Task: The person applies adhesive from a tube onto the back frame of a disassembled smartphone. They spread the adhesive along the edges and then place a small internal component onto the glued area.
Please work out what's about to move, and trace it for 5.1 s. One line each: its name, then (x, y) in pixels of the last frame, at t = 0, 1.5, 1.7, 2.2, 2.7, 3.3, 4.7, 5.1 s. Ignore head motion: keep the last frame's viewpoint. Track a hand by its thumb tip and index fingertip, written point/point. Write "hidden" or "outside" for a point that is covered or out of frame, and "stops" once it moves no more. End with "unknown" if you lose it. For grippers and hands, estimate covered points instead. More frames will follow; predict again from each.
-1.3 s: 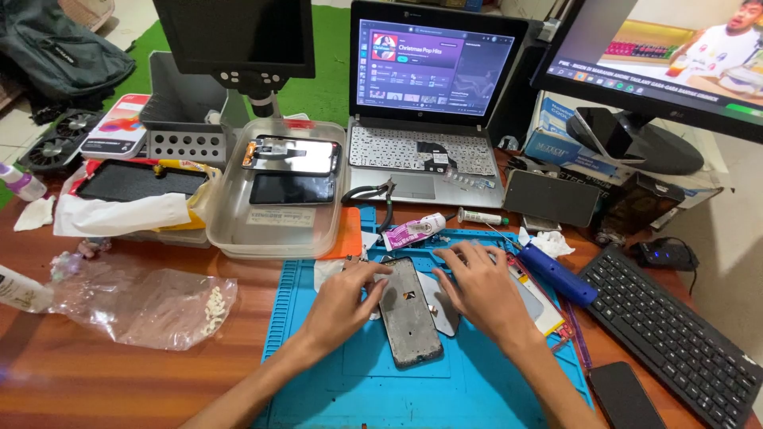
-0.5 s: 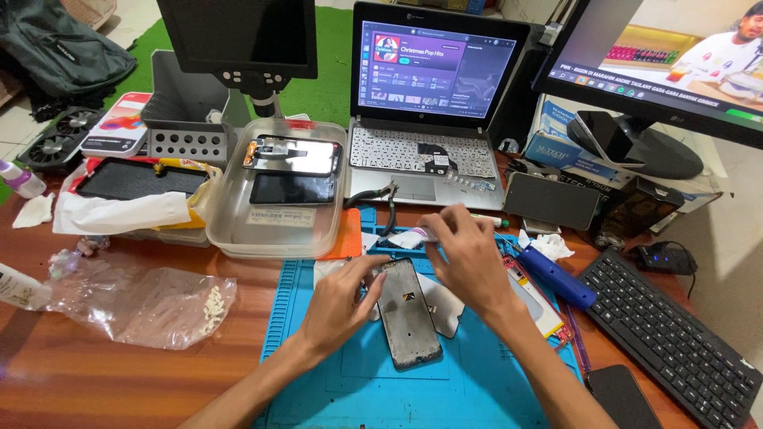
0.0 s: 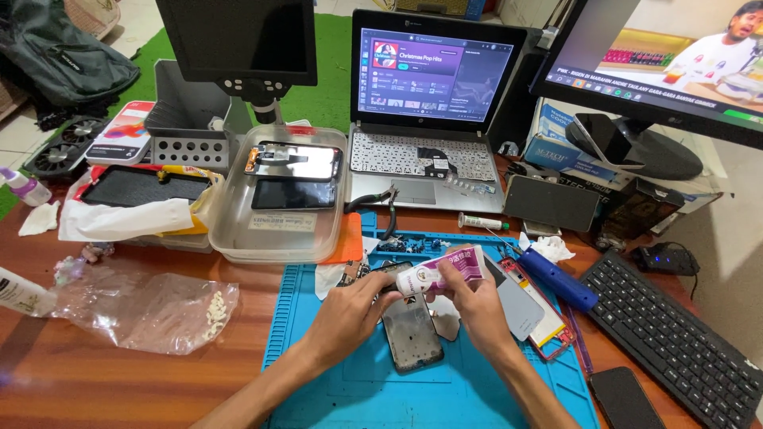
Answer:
white and purple adhesive tube: (440, 272) (442, 278) (441, 275) (438, 277) (439, 283) (439, 288) (430, 281) (430, 297)
left hand: (400, 301)/(396, 283) (394, 296)/(394, 283) (395, 297)/(394, 284) (392, 296)/(394, 285) (392, 298)/(395, 284) (395, 301)/(396, 285) (384, 290)/(386, 281) (384, 293)/(391, 285)
right hand: (442, 266)/(431, 267) (496, 270)/(454, 275) (490, 270)/(459, 279) (472, 262)/(456, 290) (454, 271)/(442, 293) (446, 280)/(435, 288) (476, 270)/(425, 270) (432, 308)/(425, 303)

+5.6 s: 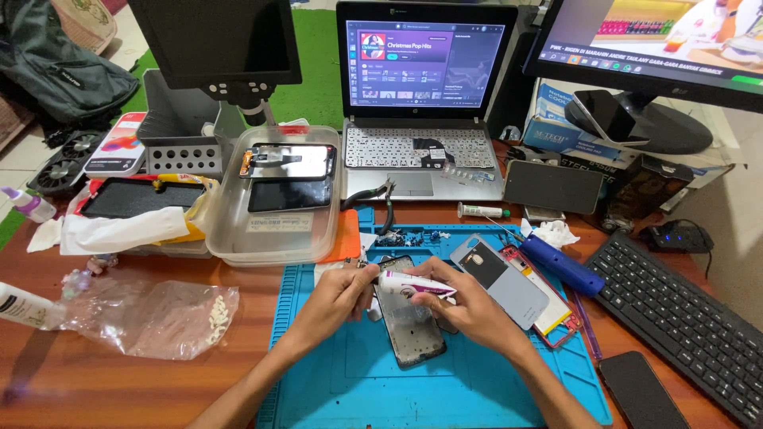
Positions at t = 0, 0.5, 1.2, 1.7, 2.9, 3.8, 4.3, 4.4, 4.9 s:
white and purple adhesive tube: (415, 286) (412, 281) (438, 263) (438, 261) (440, 256) (453, 249) (456, 244) (455, 246) (504, 229)
gray smartphone frame: (410, 315) (410, 315) (410, 315) (414, 310) (427, 309) (423, 305) (413, 295) (411, 297) (375, 249)
left hand: (374, 264)/(365, 310) (373, 257)/(359, 302) (375, 304)/(369, 303) (386, 305)/(387, 288) (367, 293)/(374, 287) (388, 299)/(394, 275) (385, 300)/(401, 280) (388, 302)/(399, 284) (339, 282)/(358, 247)
right hand: (409, 294)/(407, 278) (406, 297)/(403, 271) (428, 256)/(423, 265) (424, 249)/(411, 259) (430, 255)/(425, 262) (450, 252)/(439, 248) (452, 254)/(445, 239) (451, 255)/(443, 242) (505, 230)/(492, 220)

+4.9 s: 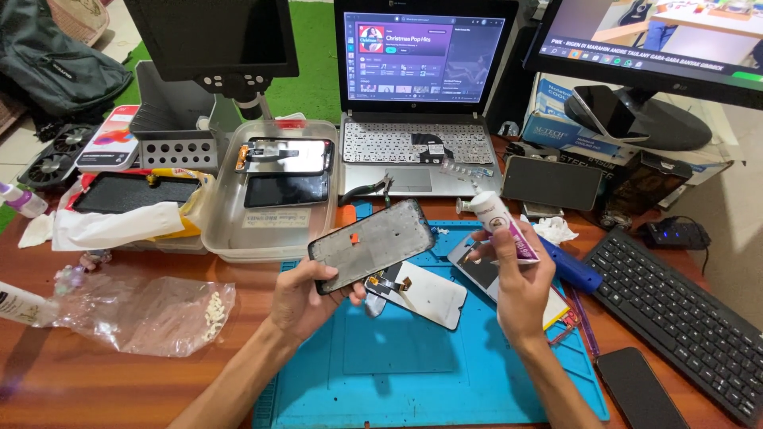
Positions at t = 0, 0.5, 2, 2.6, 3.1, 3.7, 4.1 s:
white and purple adhesive tube: (502, 226) (430, 274) (394, 295) stops
gray smartphone frame: (371, 245) (398, 292) (401, 300) stops
left hand: (334, 279)/(354, 243) (349, 249)/(400, 257) (362, 265)/(410, 266) (365, 269)/(404, 294) (366, 269)/(411, 269) stops
right hand: (503, 228)/(490, 217) (423, 292)/(420, 260) (387, 311)/(387, 278) (387, 310)/(388, 280) (387, 310)/(383, 280) stops

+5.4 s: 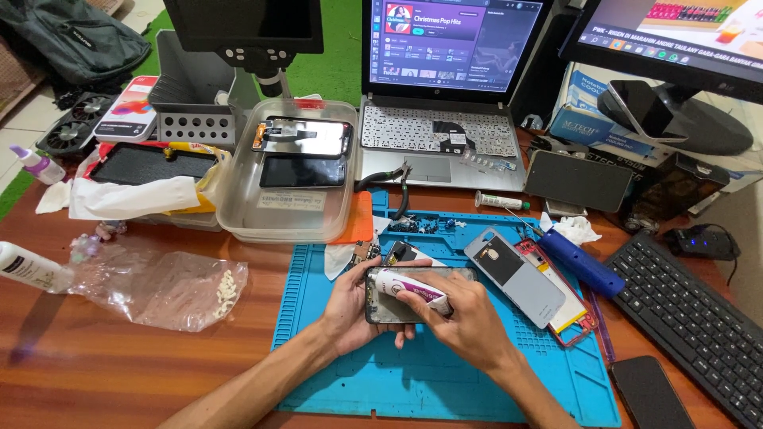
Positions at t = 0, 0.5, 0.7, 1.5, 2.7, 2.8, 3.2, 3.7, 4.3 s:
right hand: (405, 303)/(403, 273) (403, 301)/(400, 275) (404, 302)/(399, 273) (403, 304)/(399, 280) (405, 307)/(403, 286) (404, 306)/(402, 282) (406, 308)/(404, 285) stops

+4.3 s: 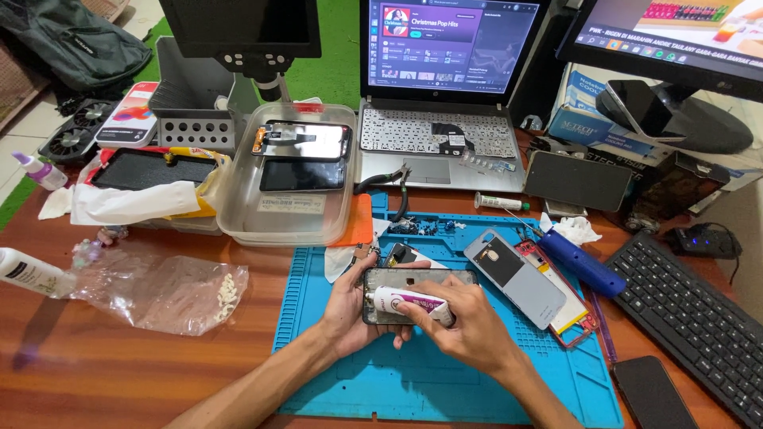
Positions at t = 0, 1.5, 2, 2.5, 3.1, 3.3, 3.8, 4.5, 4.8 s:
white and purple adhesive tube: (410, 304) (409, 311) (409, 312) (410, 314) (410, 314) (410, 315) (410, 315) (412, 320) (429, 292)
right hand: (404, 313)/(401, 291) (403, 320)/(400, 299) (402, 320)/(398, 300) (402, 321)/(396, 306) (403, 321)/(395, 306) (403, 323)/(395, 304) (402, 323)/(396, 306) (402, 326)/(394, 313) (421, 299)/(418, 276)

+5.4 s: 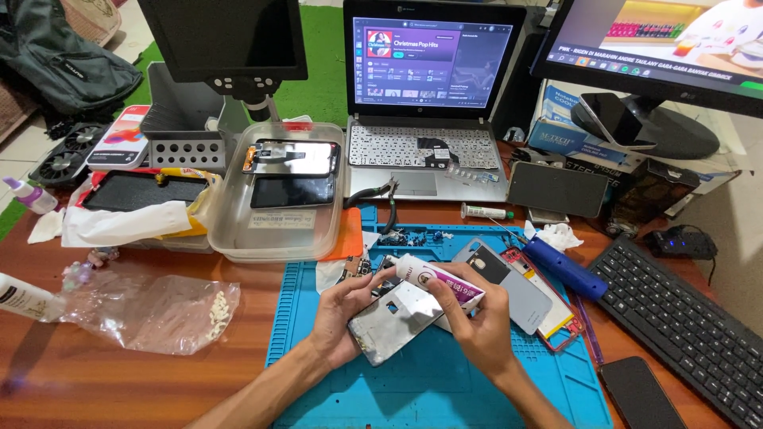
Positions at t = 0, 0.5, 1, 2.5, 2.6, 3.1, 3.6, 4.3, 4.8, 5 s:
white and purple adhesive tube: (436, 282) (458, 268) (447, 266) (426, 282) (425, 282) (424, 283) (423, 285) (422, 285) stops
gray smartphone frame: (398, 317) (394, 304) stops
left hand: (370, 276)/(401, 271) (360, 266)/(402, 272) (354, 262)/(395, 262) stops
right hand: (429, 287)/(425, 270) (451, 273)/(443, 262) (437, 268)/(432, 260) (416, 290)/(417, 267) (416, 289)/(417, 267) (415, 291)/(416, 267) (415, 292)/(416, 272) (413, 293)/(413, 274) stops

